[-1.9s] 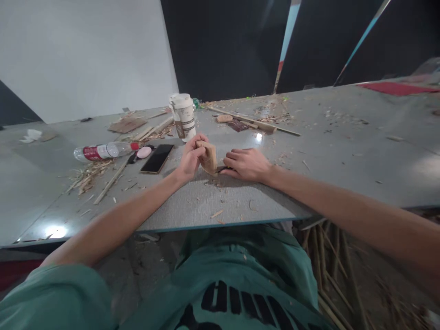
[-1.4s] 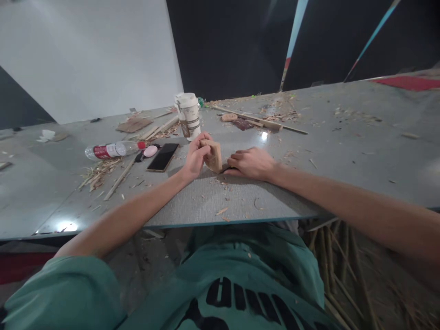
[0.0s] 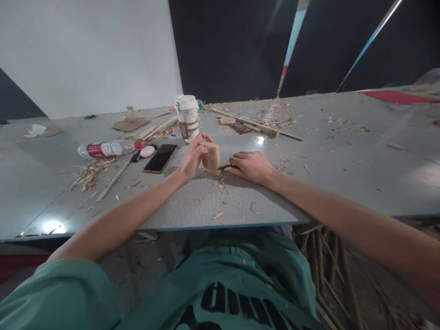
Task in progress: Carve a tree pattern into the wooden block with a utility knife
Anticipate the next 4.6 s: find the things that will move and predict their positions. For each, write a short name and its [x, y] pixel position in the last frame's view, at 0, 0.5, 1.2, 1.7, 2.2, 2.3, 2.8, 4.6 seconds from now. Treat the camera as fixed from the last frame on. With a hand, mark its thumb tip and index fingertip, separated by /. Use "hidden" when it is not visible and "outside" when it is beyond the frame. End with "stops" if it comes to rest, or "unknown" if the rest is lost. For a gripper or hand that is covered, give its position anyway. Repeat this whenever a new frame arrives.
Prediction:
black and yellow utility knife: [228, 166] [232, 164] [221, 167] [217, 174] [217, 169] stops
left hand: [211, 149]/[210, 144] [211, 140]/[214, 144] [214, 131]/[218, 148] [216, 133]/[220, 149] [210, 128]/[213, 143] [210, 128]/[213, 143] [210, 130]/[213, 143] [205, 130]/[208, 142]
right hand: [224, 169]/[233, 167] [224, 168]/[233, 166] [214, 171]/[220, 164] [212, 177]/[221, 170] [213, 173]/[223, 170] [213, 173]/[222, 169] [214, 173]/[225, 169] [215, 169]/[223, 164]

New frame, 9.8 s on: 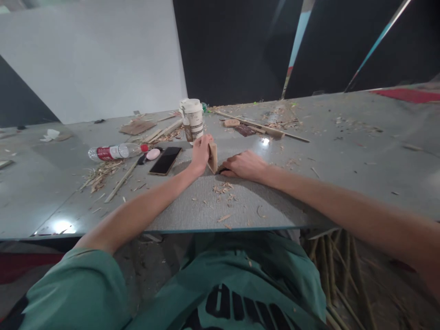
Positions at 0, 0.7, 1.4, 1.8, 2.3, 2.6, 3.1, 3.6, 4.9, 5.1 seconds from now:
wooden block: [213, 158] [215, 157] [214, 157] [213, 156] [215, 157] [215, 157] [215, 157] [215, 157] [216, 139] [210, 147]
black and yellow utility knife: [224, 170] [250, 146] [253, 141] [253, 142] [253, 142] [253, 143] [253, 144] [252, 144] [257, 135] [256, 135]
left hand: [211, 133]/[207, 147] [213, 137]/[211, 146] [209, 128]/[216, 134] [205, 129]/[215, 131] [211, 134]/[219, 136] [211, 134]/[220, 137] [214, 135]/[220, 139] [215, 137]/[220, 140] [213, 133]/[226, 121] [215, 142]/[222, 124]
right hand: [223, 173]/[228, 171] [240, 146]/[247, 152] [244, 141]/[249, 148] [244, 142]/[250, 149] [242, 142]/[249, 150] [242, 143]/[250, 151] [242, 144]/[248, 151] [241, 144]/[249, 151] [248, 135]/[249, 144] [248, 135]/[253, 146]

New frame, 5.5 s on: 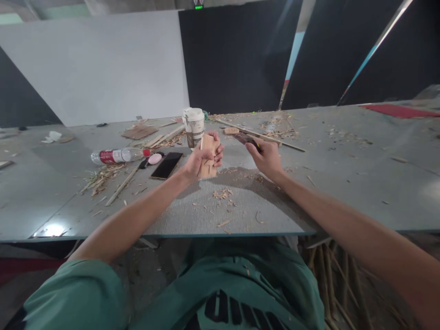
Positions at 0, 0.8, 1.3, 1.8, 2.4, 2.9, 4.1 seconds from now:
wooden block: [208, 157] [213, 162] [216, 168] [215, 168] [207, 175] [209, 174] [211, 174]
black and yellow utility knife: [254, 144] [252, 147] [253, 148] [252, 148] [250, 150] [233, 164] [229, 169]
left hand: [215, 161]/[216, 142] [220, 163]/[223, 148] [215, 143]/[230, 155] [208, 139]/[229, 157] [200, 135]/[215, 153] [201, 137]/[214, 161] [214, 149]/[216, 163]
right hand: [247, 144]/[253, 155] [244, 147]/[256, 155] [243, 148]/[256, 156] [242, 148]/[254, 156] [241, 150]/[252, 157] [231, 171]/[232, 167] [225, 171]/[230, 166]

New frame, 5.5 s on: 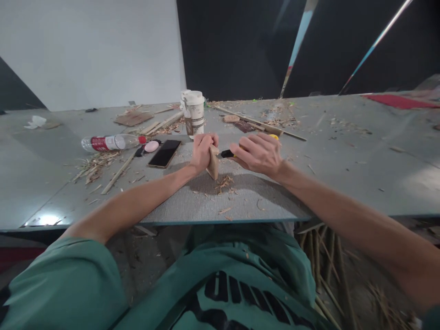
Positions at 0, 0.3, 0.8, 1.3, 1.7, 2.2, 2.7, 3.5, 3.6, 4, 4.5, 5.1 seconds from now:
black and yellow utility knife: [233, 153] [232, 154] [274, 121] [228, 165] [230, 162] [232, 157] [233, 155] [234, 154] [233, 154] [234, 153] [271, 121] [229, 169]
left hand: [216, 133]/[211, 151] [216, 135]/[212, 152] [215, 135]/[212, 153] [221, 140]/[220, 154] [222, 138]/[222, 154] [224, 135]/[219, 154] [225, 133]/[218, 152] [224, 132]/[215, 151] [224, 133]/[216, 151] [227, 136]/[217, 152] [222, 139]/[217, 157] [212, 131]/[215, 150]
right hand: [227, 158]/[230, 151] [226, 160]/[230, 153] [267, 121]/[267, 118] [223, 170]/[229, 164] [226, 164]/[232, 159] [229, 158]/[234, 154] [230, 157]/[237, 153] [230, 155]/[235, 152] [230, 154]/[235, 152] [233, 147]/[237, 144] [263, 123]/[264, 124] [224, 174]/[227, 169]

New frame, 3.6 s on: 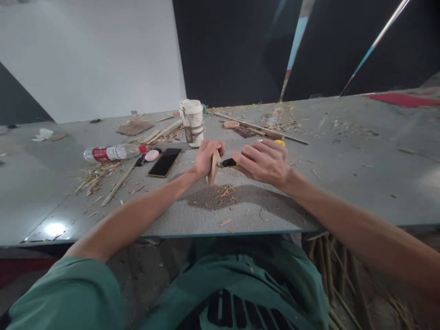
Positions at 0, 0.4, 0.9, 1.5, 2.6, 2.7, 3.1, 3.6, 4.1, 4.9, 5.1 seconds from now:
black and yellow utility knife: [234, 162] [234, 162] [271, 128] [230, 178] [232, 170] [241, 157] [237, 167] [231, 172] [226, 172] [222, 180] [220, 180]
left hand: [223, 142]/[216, 160] [226, 145]/[217, 161] [222, 148]/[217, 165] [211, 140]/[215, 159] [218, 147]/[218, 165] unknown
right hand: [230, 163]/[236, 160] [233, 156]/[237, 152] [263, 130]/[264, 130] [225, 183]/[228, 177] [228, 174]/[233, 168] [232, 164]/[237, 159] [230, 172]/[232, 166] [229, 175]/[229, 175] [226, 172]/[235, 179] [223, 180]/[228, 180] [221, 182]/[227, 180]

